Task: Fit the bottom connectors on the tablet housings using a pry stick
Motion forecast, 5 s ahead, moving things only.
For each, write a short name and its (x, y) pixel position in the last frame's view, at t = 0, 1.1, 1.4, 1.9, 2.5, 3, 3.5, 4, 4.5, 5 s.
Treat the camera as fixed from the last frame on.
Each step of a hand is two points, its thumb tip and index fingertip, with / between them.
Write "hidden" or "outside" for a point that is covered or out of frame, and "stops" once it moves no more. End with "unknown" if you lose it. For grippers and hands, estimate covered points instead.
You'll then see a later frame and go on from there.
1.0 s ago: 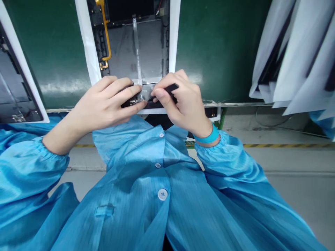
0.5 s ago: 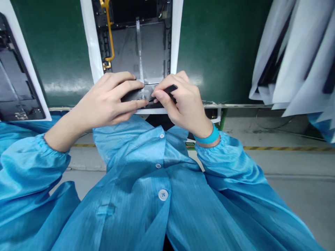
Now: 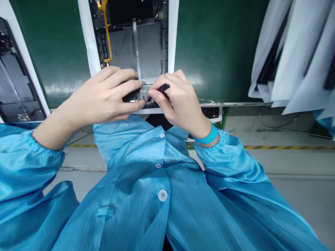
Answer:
black pry stick: (158, 92) (165, 85) (163, 88) (162, 89) (163, 89) (162, 92) stops
right hand: (148, 92)/(146, 98) (157, 86)/(154, 93) (156, 89)/(154, 95) (154, 91)/(151, 97) (154, 90)/(152, 97) (152, 92)/(153, 99) (153, 91)/(153, 98) (153, 91)/(152, 98) (150, 93)/(149, 98) (152, 91)/(151, 98)

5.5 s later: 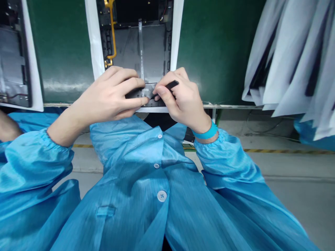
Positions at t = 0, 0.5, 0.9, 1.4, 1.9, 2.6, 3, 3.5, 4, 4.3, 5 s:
black pry stick: (165, 89) (164, 92) (162, 89) (170, 81) (172, 83) (169, 85) (170, 83) (178, 81) (173, 84) (172, 84) (169, 83)
left hand: (138, 106)/(143, 100) (138, 107)/(142, 101) (137, 103)/(144, 99) (138, 106)/(149, 98) (142, 107)/(149, 97) (145, 102)/(149, 96) (145, 105)/(149, 94) (146, 104)/(152, 93) (145, 108)/(150, 97) (144, 107)/(148, 99) (147, 108)/(148, 98)
right hand: (158, 90)/(154, 97) (154, 91)/(151, 98) (154, 89)/(153, 94) (164, 77)/(161, 89) (166, 77)/(162, 91) (161, 83)/(159, 92) (165, 79)/(161, 90) (173, 74)/(166, 90) (167, 80)/(162, 94) (164, 80)/(160, 93) (162, 80)/(158, 90)

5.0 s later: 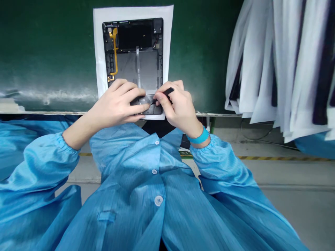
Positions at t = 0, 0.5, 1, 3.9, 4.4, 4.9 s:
black pry stick: (163, 95) (165, 95) (166, 97) (178, 78) (174, 75) (173, 85)
left hand: (144, 116)/(145, 107) (144, 116)/(147, 98) (138, 115)/(146, 104) unknown
right hand: (156, 93)/(154, 101) (159, 93)/(155, 101) (162, 93)/(158, 102) (172, 67)/(165, 84) (171, 65)/(167, 84) (171, 77)/(163, 91)

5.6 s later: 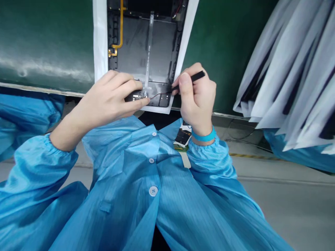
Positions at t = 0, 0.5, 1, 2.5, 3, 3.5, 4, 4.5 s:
black pry stick: (186, 82) (185, 83) (219, 79) (178, 75) (180, 58) (172, 31) (224, 40) (188, 79)
tablet housing on white sheet: hidden hidden hidden outside outside outside (152, 16) (146, 28)
left hand: (140, 106)/(145, 100) (145, 105)/(143, 104) (69, 21)/(83, 1) unknown
right hand: (186, 72)/(172, 87) (181, 75)/(169, 89) (238, 56)/(211, 82) (168, 67)/(155, 88) (177, 43)/(158, 78) outside/(173, 31) outside/(217, 53) (186, 69)/(170, 87)

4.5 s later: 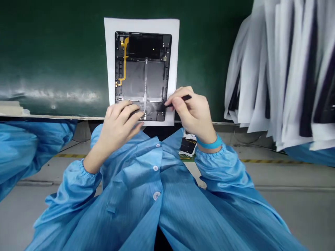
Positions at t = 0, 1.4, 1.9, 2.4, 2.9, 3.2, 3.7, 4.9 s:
black pry stick: (179, 101) (163, 109) (162, 109) (163, 109) (163, 109) (163, 109) (162, 110) (158, 106)
left hand: (140, 121)/(143, 113) (140, 121)/(144, 123) (140, 122)/(144, 118) (139, 121)/(144, 116) (139, 121)/(144, 117) (138, 121)/(145, 118) (141, 120)/(145, 120) (140, 121)/(139, 116)
right hand: (176, 96)/(166, 106) (158, 108)/(154, 114) (158, 107)/(155, 114) (158, 108)/(154, 113) (159, 107)/(154, 113) (159, 107)/(154, 113) (157, 108)/(153, 113) (151, 107)/(148, 111)

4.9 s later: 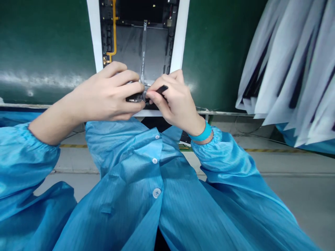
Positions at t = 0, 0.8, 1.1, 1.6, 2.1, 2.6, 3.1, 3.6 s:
black pry stick: (157, 93) (165, 88) (171, 83) (179, 81) (198, 77) (184, 85) (179, 87) (222, 71)
left hand: (136, 112)/(135, 105) (133, 107)/(142, 104) (138, 107)/(146, 100) (134, 105)/(146, 100) (123, 81)/(127, 65) (113, 78)/(115, 56) (151, 105)/(154, 92) unknown
right hand: (148, 93)/(145, 98) (161, 83)/(156, 92) (165, 77)/(157, 91) (176, 74)/(164, 89) (203, 62)/(180, 85) (181, 79)/(170, 93) (174, 83)/(168, 95) (239, 53)/(208, 76)

